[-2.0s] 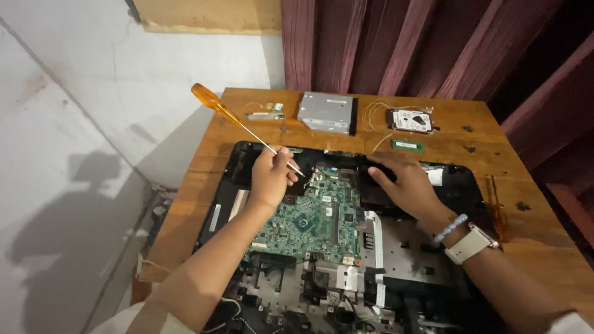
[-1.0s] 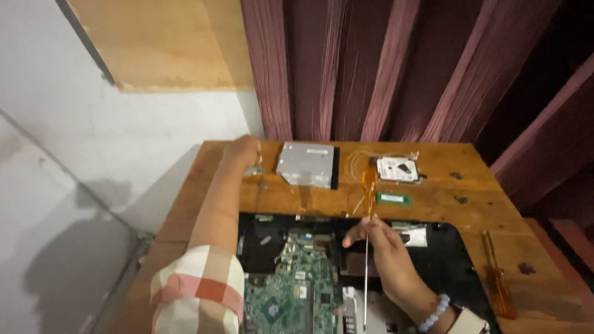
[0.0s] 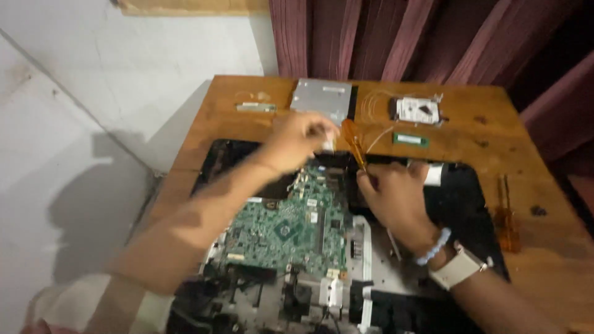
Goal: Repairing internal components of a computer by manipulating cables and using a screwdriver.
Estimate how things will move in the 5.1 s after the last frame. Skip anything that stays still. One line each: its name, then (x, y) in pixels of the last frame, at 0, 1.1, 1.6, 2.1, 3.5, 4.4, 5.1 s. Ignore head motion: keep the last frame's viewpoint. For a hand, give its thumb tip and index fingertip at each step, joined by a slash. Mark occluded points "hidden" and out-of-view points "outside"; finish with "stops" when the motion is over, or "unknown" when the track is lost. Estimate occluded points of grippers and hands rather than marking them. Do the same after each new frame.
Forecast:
long orange-handled screwdriver: (368, 176) (363, 162) (361, 160) (362, 159) (365, 155) (364, 158) (364, 166)
small wireless card with white label: (329, 144) (329, 196) (328, 200) (333, 197) (333, 197) (332, 199) (329, 196)
left hand: (330, 138)/(334, 132) (332, 193)/(328, 191) (326, 202)/(322, 196) (332, 194)/(336, 191) (319, 189)/(323, 182) (317, 180)/(314, 180) (325, 200)/(325, 188)
right hand: (357, 174)/(370, 188) (349, 191)/(348, 168) (351, 191)/(350, 166) (353, 192)/(351, 167) (340, 202)/(340, 183) (345, 206)/(333, 202) (365, 195)/(373, 176)

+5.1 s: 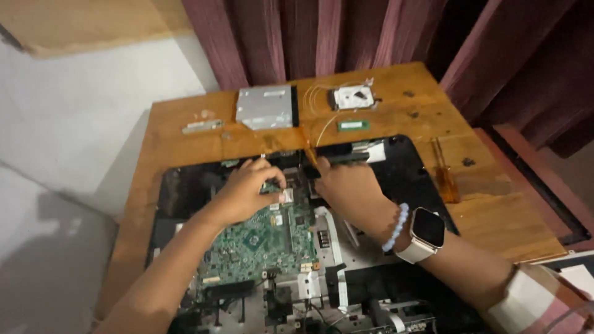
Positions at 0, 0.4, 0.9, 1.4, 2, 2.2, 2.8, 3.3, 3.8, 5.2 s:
long orange-handled screwdriver: (314, 160) (389, 104) (576, 109) (578, 114) (581, 101) (531, 101) (467, 86) (355, 120) (348, 125) (344, 124)
small wireless card with white label: (287, 196) (288, 192) (287, 199) (289, 198) (275, 203) (277, 205) (292, 203) stops
open black computer chassis with motherboard: (311, 246) (314, 241) (312, 246) (315, 244) (298, 243) (300, 245) (318, 253) (319, 247) stops
tiny screw: hidden hidden hidden hidden (473, 123) (443, 131) (378, 121) (300, 163) (293, 174) (291, 179)
left hand: (284, 200)/(281, 189) (285, 197)/(282, 186) (279, 202)/(281, 195) (284, 200)/(286, 193) (268, 206)/(276, 197) (272, 206)/(277, 199) (289, 204)/(291, 198) (277, 163)/(279, 158) (292, 181)/(291, 170) (295, 184)/(281, 189)
right hand: (321, 186)/(323, 167) (392, 108)/(383, 106) (562, 102)/(546, 108) (558, 110)/(550, 121) (560, 97)/(553, 108) (510, 101)/(506, 113) (460, 83)/(451, 94) (353, 116)/(346, 127) (343, 123)/(338, 131) (335, 126)/(334, 139)

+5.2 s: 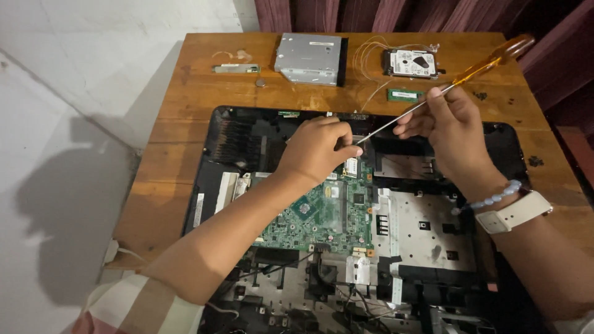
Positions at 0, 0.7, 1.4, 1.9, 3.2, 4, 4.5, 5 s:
long orange-handled screwdriver: (445, 89) (449, 90) (447, 90) (454, 88) (459, 80) (468, 77) (331, 40) (336, 70)
left hand: (360, 149)/(343, 151) (358, 147)/(341, 147) (359, 146)/(342, 146) (361, 140)/(345, 142) (366, 138)/(353, 146) (382, 145)/(379, 132) (351, 110)/(344, 119) (345, 142)/(344, 152)
right hand: (432, 89)/(424, 105) (439, 89)/(427, 98) (436, 89)/(425, 97) (441, 86)/(431, 94) (437, 83)/(433, 97) (436, 88)/(432, 99) (352, 155)/(365, 96) (352, 166)/(355, 109)

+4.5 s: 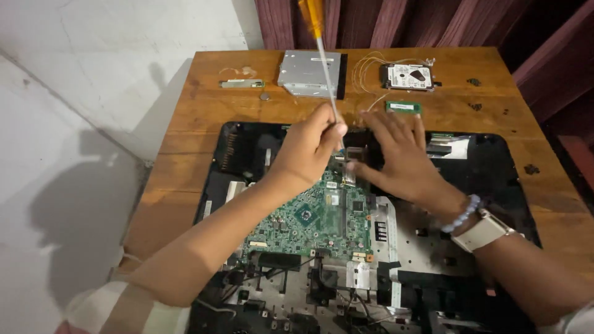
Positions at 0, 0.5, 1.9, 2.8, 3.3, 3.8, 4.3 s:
long orange-handled screwdriver: (324, 60) (330, 87) (331, 88) (357, 100) (373, 107) (383, 121) (381, 130)
left hand: (343, 123)/(337, 132) (340, 153)/(339, 162) (340, 155)/(333, 161) (347, 165)/(336, 171) (348, 171)/(345, 168) (349, 177)/(354, 183) (353, 180)/(345, 186)
right hand: (347, 165)/(358, 110) (347, 176)/(350, 122) (354, 179)/(340, 164) (353, 180)/(344, 164) (363, 144)/(346, 124) (352, 151)/(348, 145) (350, 165)/(345, 156)

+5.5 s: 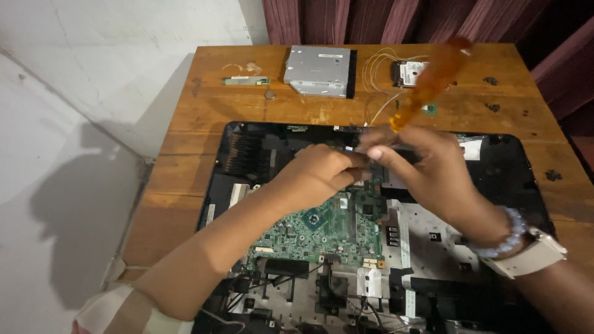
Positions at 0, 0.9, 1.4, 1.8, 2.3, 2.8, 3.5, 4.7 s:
long orange-handled screwdriver: (397, 125) (445, 110) (377, 137) (378, 152) (369, 142) (371, 140) (370, 146) (369, 147)
left hand: (366, 177)/(368, 180) (346, 170)/(344, 168) (340, 170)/(331, 174) (337, 172)/(333, 173) (342, 173)/(334, 175) (340, 175)/(333, 174) (331, 172)/(334, 170) (336, 180)/(336, 175)
right hand: (371, 156)/(366, 139) (448, 101)/(430, 111) (390, 151)/(394, 147) (385, 150)/(390, 144) (372, 168)/(354, 176) (371, 171)/(356, 174) (362, 180)/(352, 182) (354, 176)/(351, 181)

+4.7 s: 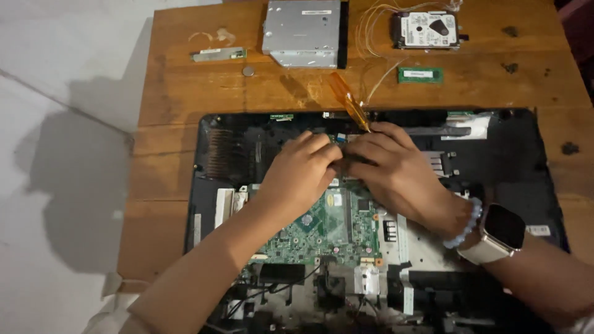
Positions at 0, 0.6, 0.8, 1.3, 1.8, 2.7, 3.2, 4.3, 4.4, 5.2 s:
long orange-handled screwdriver: (368, 130) (377, 138) (377, 138) (379, 125) (375, 102) stops
open black computer chassis with motherboard: (376, 229) (376, 229) (376, 229) (389, 234) (379, 224) stops
thin black antenna cable: hidden (414, 126) (412, 148) (412, 146) (386, 175) (371, 177) (364, 171) (356, 163) (355, 162) (357, 168)
left hand: (333, 168)/(334, 163) (339, 152)/(337, 146) (341, 148)/(357, 127) (347, 132)/(362, 122) (334, 149)/(341, 141) (343, 172)/(336, 173) (340, 162)/(338, 159) (334, 159)/(332, 149) (338, 162)/(331, 151) (341, 169)/(329, 156)
right hand: (353, 166)/(350, 172) (412, 114)/(406, 119) (403, 142)/(407, 144) (418, 148)/(414, 140) (384, 184)/(380, 182) (374, 182)/(376, 185) (365, 176)/(368, 177) (358, 173)/(362, 179) (359, 174)/(362, 177) (363, 174)/(367, 183)

